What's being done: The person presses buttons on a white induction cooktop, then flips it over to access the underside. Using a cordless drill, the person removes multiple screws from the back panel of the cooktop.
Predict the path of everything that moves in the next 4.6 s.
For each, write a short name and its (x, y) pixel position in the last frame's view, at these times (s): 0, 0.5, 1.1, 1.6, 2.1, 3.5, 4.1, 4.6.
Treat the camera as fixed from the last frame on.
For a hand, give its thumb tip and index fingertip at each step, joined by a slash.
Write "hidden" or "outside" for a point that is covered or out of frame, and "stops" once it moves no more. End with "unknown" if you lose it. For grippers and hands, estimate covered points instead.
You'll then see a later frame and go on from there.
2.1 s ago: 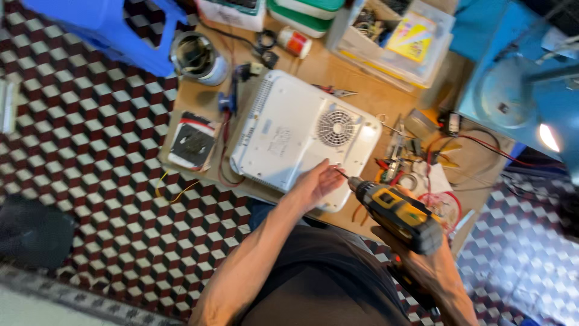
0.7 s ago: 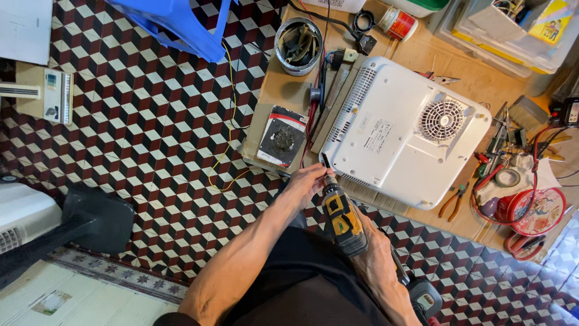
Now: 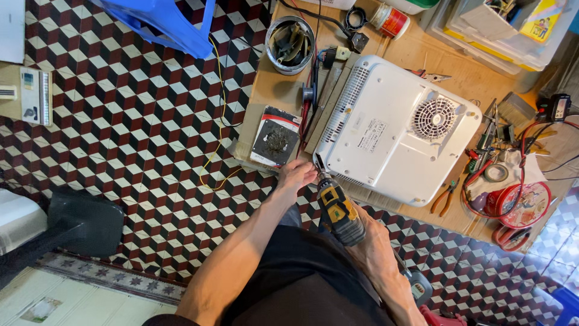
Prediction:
yellow and black cordless drill: (339, 212) (340, 199) (342, 196) (355, 210) (542, 278) outside (530, 265) (530, 285)
left hand: (310, 163)/(311, 161) (311, 163)/(316, 160) (312, 162)/(315, 159) (312, 159)/(315, 156) (300, 141)/(302, 143) (521, 174)/(512, 178) (453, 148)/(447, 139) (455, 128)/(461, 118)
right hand: (336, 229)/(344, 198) (321, 213)/(330, 197) (322, 211)/(337, 201) (343, 232)/(364, 192) (515, 266)/(512, 263) (572, 283)/(573, 263) (512, 277)/(514, 261) (508, 289)/(509, 272)

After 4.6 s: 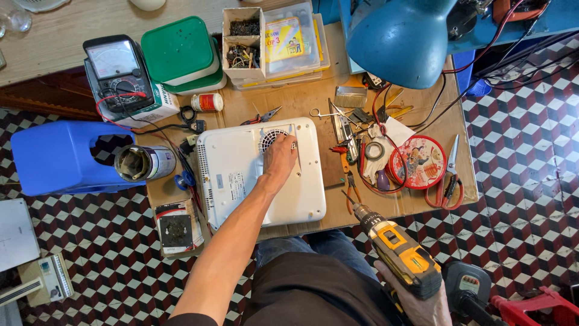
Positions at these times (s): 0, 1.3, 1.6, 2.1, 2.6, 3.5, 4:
yellow and black cordless drill: (403, 255) (341, 183) (332, 174) (326, 174) (327, 177) (339, 196) (362, 264)
left hand: (296, 150)/(294, 141) (287, 187)/(282, 180) (293, 192)/(289, 184) (290, 193)/(286, 184) (292, 184)/(287, 175) (291, 158)/(283, 140) (300, 179)/(303, 174)
right hand: (380, 271)/(383, 252) (324, 200)/(334, 192) (315, 189)/(323, 185) (311, 189)/(319, 181) (312, 194)/(322, 178) (322, 213)/(331, 198) (339, 281)/(339, 263)

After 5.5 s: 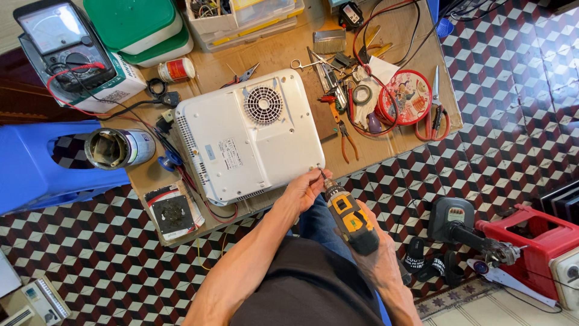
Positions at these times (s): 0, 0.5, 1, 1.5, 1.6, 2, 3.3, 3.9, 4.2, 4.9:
yellow and black cordless drill: (351, 220) (353, 203) (352, 185) (343, 184) (344, 185) (341, 185) (497, 131) (494, 102) (526, 114) (392, 158)
left hand: (318, 169)/(323, 170) (316, 169)/(318, 169) (292, 185)/(296, 188) (278, 178)/(287, 184) (278, 178)/(288, 183) (278, 177)/(287, 184) (294, 167)/(300, 177) (316, 165)/(312, 168) (364, 125)/(365, 127) (288, 148)/(288, 139)
right hand: (340, 234)/(357, 201) (338, 218)/(352, 199) (334, 203)/(343, 189) (328, 203)/(341, 184) (329, 202)/(342, 182) (329, 205)/(339, 174) (467, 139)/(468, 128) (474, 111)/(470, 107) (502, 123)/(495, 117) (379, 183)/(378, 176)

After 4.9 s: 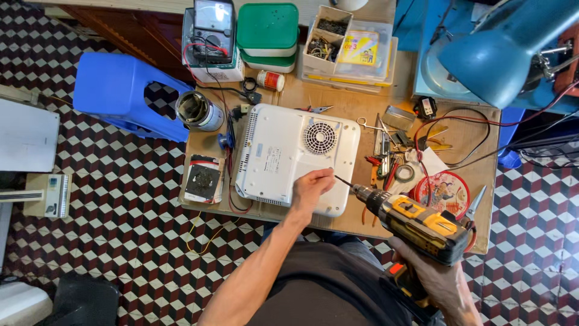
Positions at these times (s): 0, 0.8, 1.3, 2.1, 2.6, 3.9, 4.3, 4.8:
yellow and black cordless drill: (416, 226) (407, 227) (413, 229) (408, 227) (404, 218) (404, 219) (403, 216) (420, 247)
left hand: (329, 178)/(331, 171) (319, 182)/(320, 186) (330, 186)/(332, 186) (315, 189)/(318, 188) (313, 188)/(315, 187) (342, 193)/(341, 184) (342, 193)/(340, 184) (367, 194)/(372, 172)
right hand: (395, 242)/(397, 237) (386, 231)/(388, 234) (391, 233)/(398, 233) (388, 233)/(392, 234) (382, 222)/(385, 227) (385, 224)/(392, 226) (385, 222)/(393, 224) (394, 253)/(402, 249)

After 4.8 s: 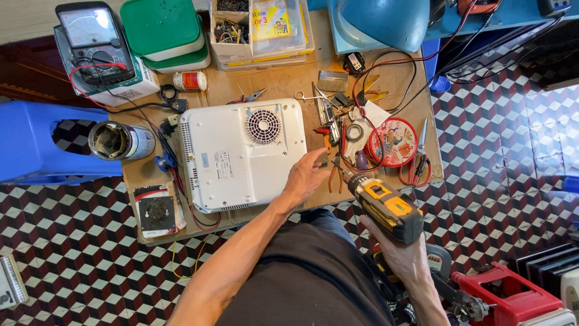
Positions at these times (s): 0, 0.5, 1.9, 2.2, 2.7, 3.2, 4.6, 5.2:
yellow and black cordless drill: (387, 209) (350, 207) (168, 117) (154, 107) (145, 93) (152, 94) (156, 98) (149, 89)
left hand: (327, 172)/(326, 149) (285, 162)/(289, 156) (187, 123)/(192, 119) (188, 123)/(192, 120) (205, 169)/(173, 148) (212, 173)/(181, 152) (204, 171)/(174, 150) (205, 173)/(174, 157)
right hand: (366, 223)/(372, 216) (328, 223)/(329, 212) (153, 138)/(172, 129) (140, 129)/(159, 119) (138, 119)/(147, 109) (152, 120)/(160, 107) (165, 115)/(156, 94) (160, 106)/(154, 90)

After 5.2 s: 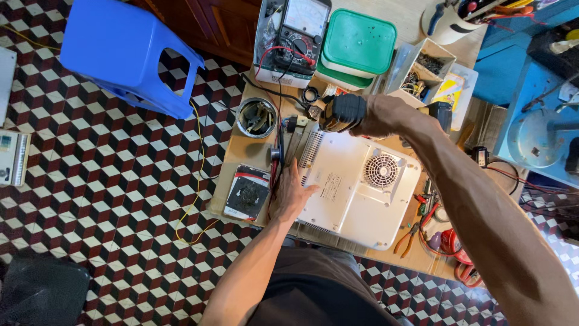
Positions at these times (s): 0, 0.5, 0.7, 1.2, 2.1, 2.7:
yellow and black cordless drill: (349, 113) (357, 118) (385, 132) (439, 296) (525, 305) (527, 282)
left hand: (319, 190)/(292, 159) (287, 187)/(283, 175) (286, 193)/(284, 179) (300, 190)/(290, 181) (388, 231)/(392, 218) (395, 230)/(396, 218)
right hand: (353, 135)/(349, 115) (362, 139)/(356, 111) (383, 156)/(387, 124) (415, 298)/(427, 285) (504, 297)/(510, 293) (510, 277)/(512, 273)

